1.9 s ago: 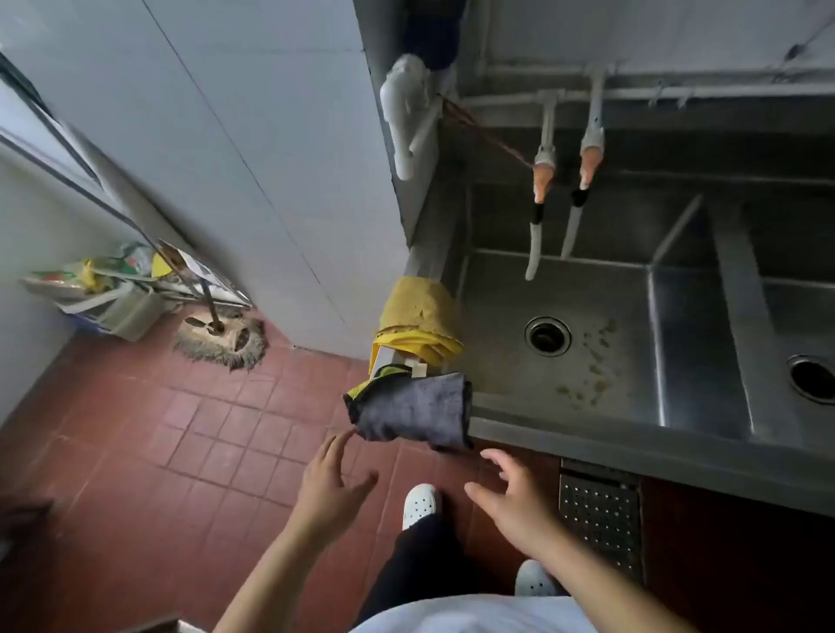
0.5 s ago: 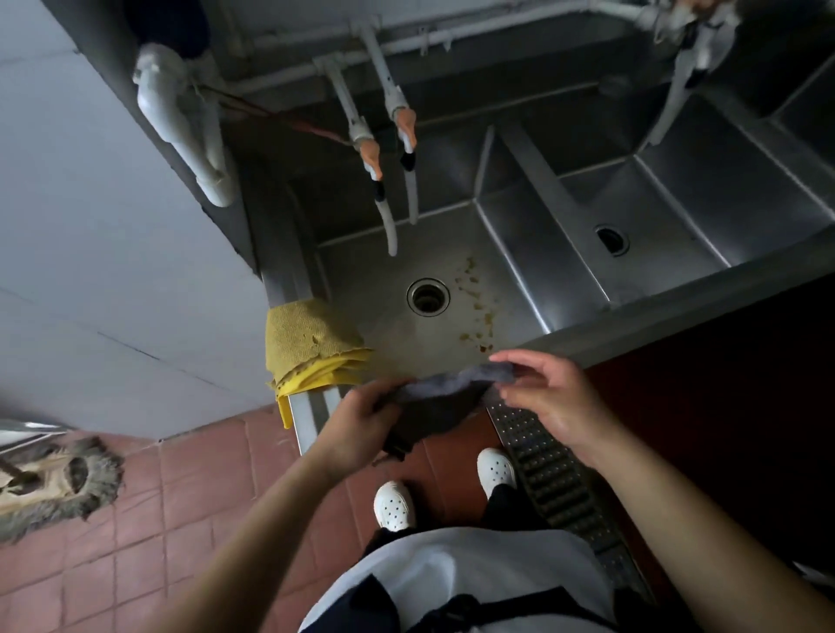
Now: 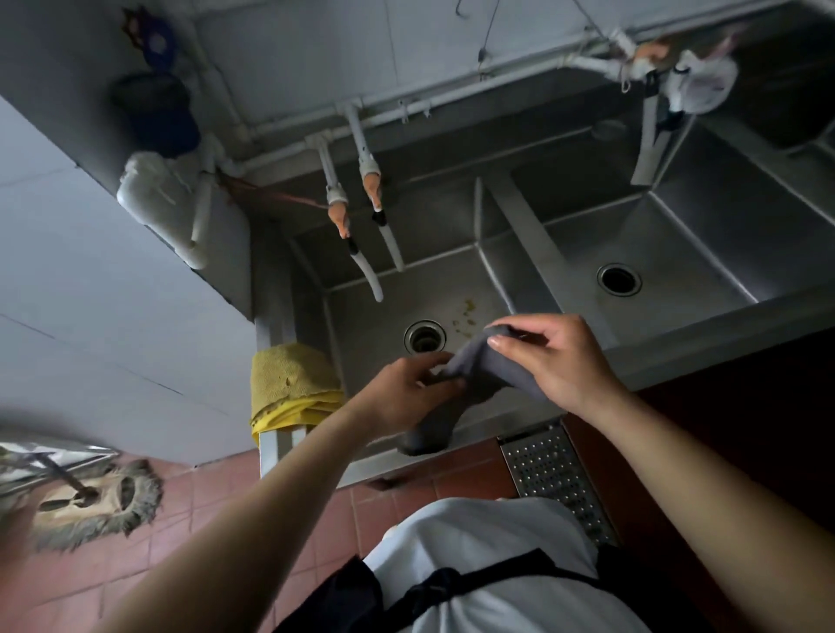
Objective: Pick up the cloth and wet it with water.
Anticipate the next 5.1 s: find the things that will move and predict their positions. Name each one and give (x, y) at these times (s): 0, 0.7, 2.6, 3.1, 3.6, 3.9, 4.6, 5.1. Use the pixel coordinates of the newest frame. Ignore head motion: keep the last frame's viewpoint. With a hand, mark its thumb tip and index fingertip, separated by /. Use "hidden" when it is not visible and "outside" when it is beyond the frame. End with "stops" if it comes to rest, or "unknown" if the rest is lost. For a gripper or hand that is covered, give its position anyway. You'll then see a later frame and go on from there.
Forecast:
dark gray cloth: (472, 378) (561, 345) (416, 334) (378, 309) (356, 294) (353, 293) (368, 398) (376, 433)
left hand: (458, 385)/(456, 367) (534, 324)/(539, 305) (410, 328)/(415, 325) unknown
right hand: (491, 341)/(486, 325) (574, 359)/(564, 338) (431, 321)/(414, 303) (450, 315)/(455, 302) (453, 361)/(462, 339) (462, 370)/(474, 340) (439, 391)/(447, 376) (446, 369)/(462, 370)

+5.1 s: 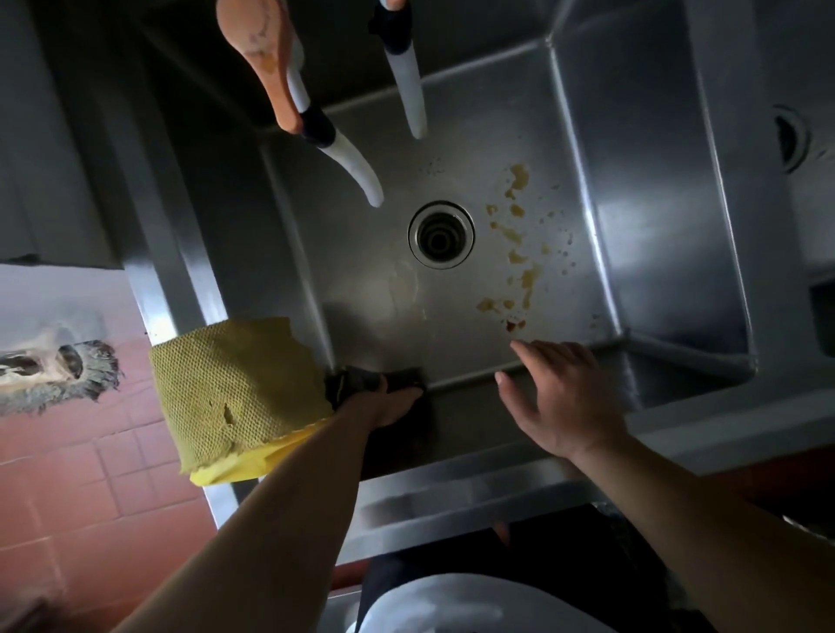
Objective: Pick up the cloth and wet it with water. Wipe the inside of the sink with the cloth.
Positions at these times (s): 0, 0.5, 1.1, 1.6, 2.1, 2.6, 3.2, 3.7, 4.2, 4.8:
dark gray cloth: (374, 392) (433, 382) (464, 340) (598, 330) (600, 330) (548, 317) (462, 94) (453, 120) (423, 114) (419, 221)
left hand: (419, 390)/(389, 385) (465, 364)/(449, 379) (416, 290)/(460, 331) (534, 354)/(503, 304) (701, 334)/(621, 289) (437, 372)/(431, 350) (399, 280)/(362, 263) (381, 273)/(349, 257) (375, 276)/(347, 254) (406, 267)/(376, 234)
right hand: (502, 372)/(518, 350) (504, 370)/(519, 348) (510, 375)/(508, 311) (696, 249)/(635, 245) (608, 290)/(542, 314) (548, 277)/(528, 278) (443, 104)/(445, 90) (427, 164)/(427, 117) (390, 157)/(390, 103) (397, 265)/(386, 225)

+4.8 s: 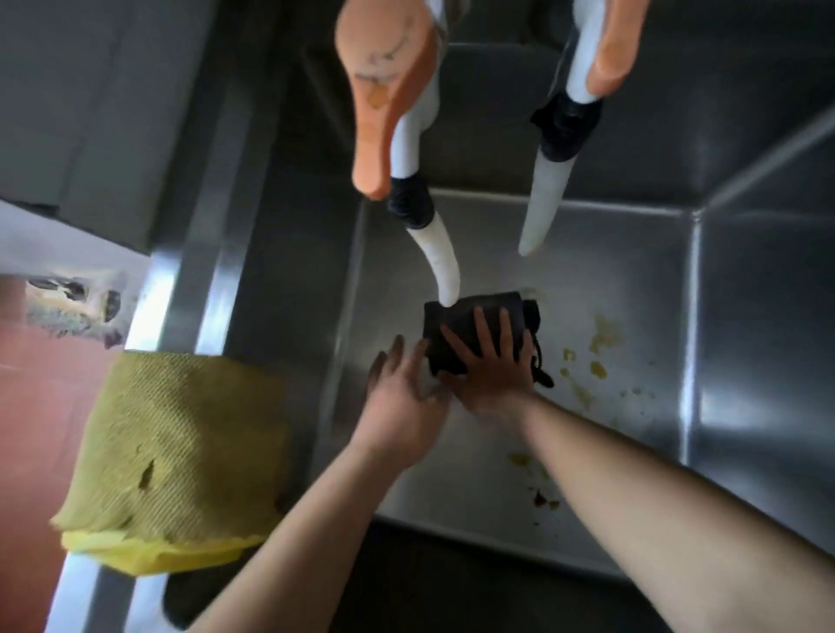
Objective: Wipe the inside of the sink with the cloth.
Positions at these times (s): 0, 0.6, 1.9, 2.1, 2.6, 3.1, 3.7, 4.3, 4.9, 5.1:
dark gray cloth: (481, 333) (405, 376) (504, 501) (531, 507) (362, 461) (407, 403) (500, 536) (571, 615) (517, 515) (524, 513)
left hand: (445, 385)/(429, 331) (212, 430)/(181, 360) (217, 429)/(174, 358) (215, 431)/(175, 359) (216, 430)/(174, 359) (220, 427)/(179, 359) (217, 436)/(183, 365) (525, 538)/(516, 465) (520, 577)/(522, 532) (530, 571)/(502, 554)
right hand: (438, 368)/(445, 322) (387, 425)/(382, 373) (519, 558)/(487, 524) (546, 567)/(515, 529) (372, 524)/(348, 490) (392, 438)/(387, 396) (487, 557)/(502, 509) outside (790, 392)/outside (795, 393)/outside

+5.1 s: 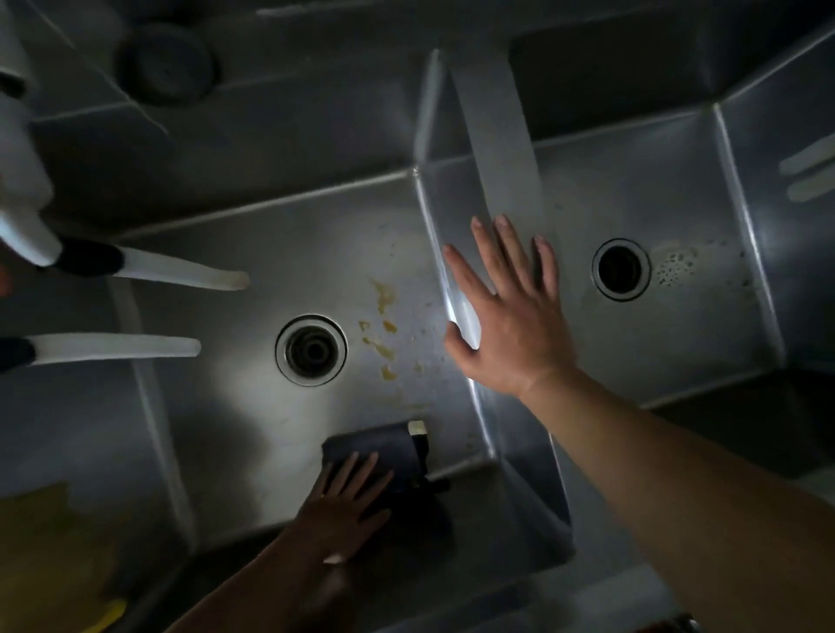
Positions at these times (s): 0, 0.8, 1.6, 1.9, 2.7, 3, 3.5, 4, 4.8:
dark gray cloth: (374, 461) (346, 237) (274, 249) (382, 207) (420, 341) (442, 420) (345, 450) (226, 427) (358, 248)
left hand: (382, 504)/(372, 498) (377, 280)/(360, 242) (329, 240)/(286, 230) (419, 228)/(408, 203) (451, 371)/(451, 328) (455, 457)/(473, 435) (352, 492)/(374, 461) (264, 446)/(252, 406) (385, 273)/(380, 241)
right hand: (452, 321)/(456, 244) (453, 321)/(462, 247) (449, 324)/(452, 247) (450, 324)/(454, 247) (445, 316)/(456, 241) (446, 320)/(457, 241) (358, 491)/(366, 418) (409, 540)/(416, 469) (438, 516)/(435, 447)

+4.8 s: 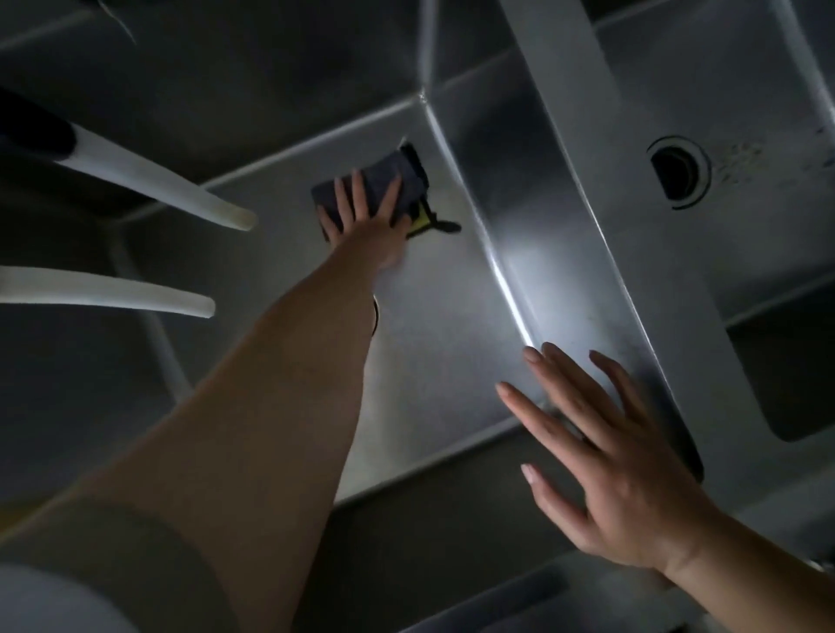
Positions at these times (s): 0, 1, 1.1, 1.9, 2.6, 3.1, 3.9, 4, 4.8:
dark gray cloth: (372, 193) (456, 418) (453, 423) (203, 264) (172, 241) (248, 468) (378, 418) (376, 415) (245, 248)
left hand: (407, 218)/(395, 184) (438, 399)/(440, 380) (432, 412)/(436, 396) (235, 290)/(194, 263) (212, 253)/(185, 222) (287, 428)/(245, 462) (241, 407)/(217, 377) (251, 412)/(225, 385) (255, 414)/(230, 389)
right hand: (523, 457)/(506, 376) (526, 470)/(502, 386) (523, 475)/(495, 392) (388, 328)/(395, 272) (384, 366)/(393, 283) (382, 374)/(394, 283) (374, 468)/(337, 438) (367, 467)/(334, 443) (230, 281)/(198, 242)

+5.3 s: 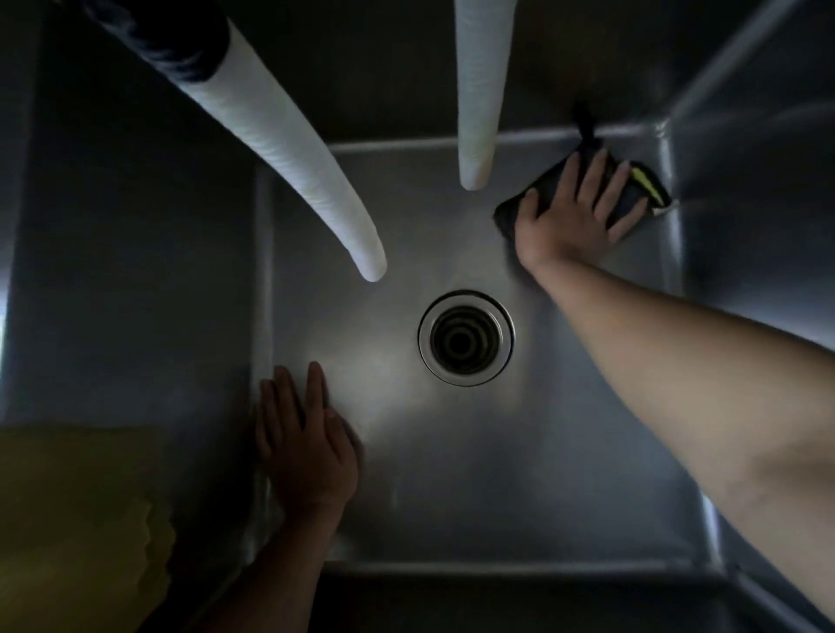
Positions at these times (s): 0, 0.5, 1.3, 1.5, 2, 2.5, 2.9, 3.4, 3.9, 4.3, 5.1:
dark gray cloth: (581, 198) (604, 221) (629, 465) (623, 451) (599, 497) (313, 380) (517, 313) (557, 467) (608, 438) outside outside
left hand: (325, 412)/(310, 369) (325, 411)/(308, 368) (564, 459)/(590, 412) (623, 500)/(664, 464) (588, 576)/(612, 526) (375, 378)/(325, 357) (587, 374)/(549, 303) (524, 503)/(583, 483) (593, 434)/(601, 406) outside outside
right hand: (532, 196)/(576, 159) (558, 222)/(592, 178) outside outside outside outside outside outside outside outside outside

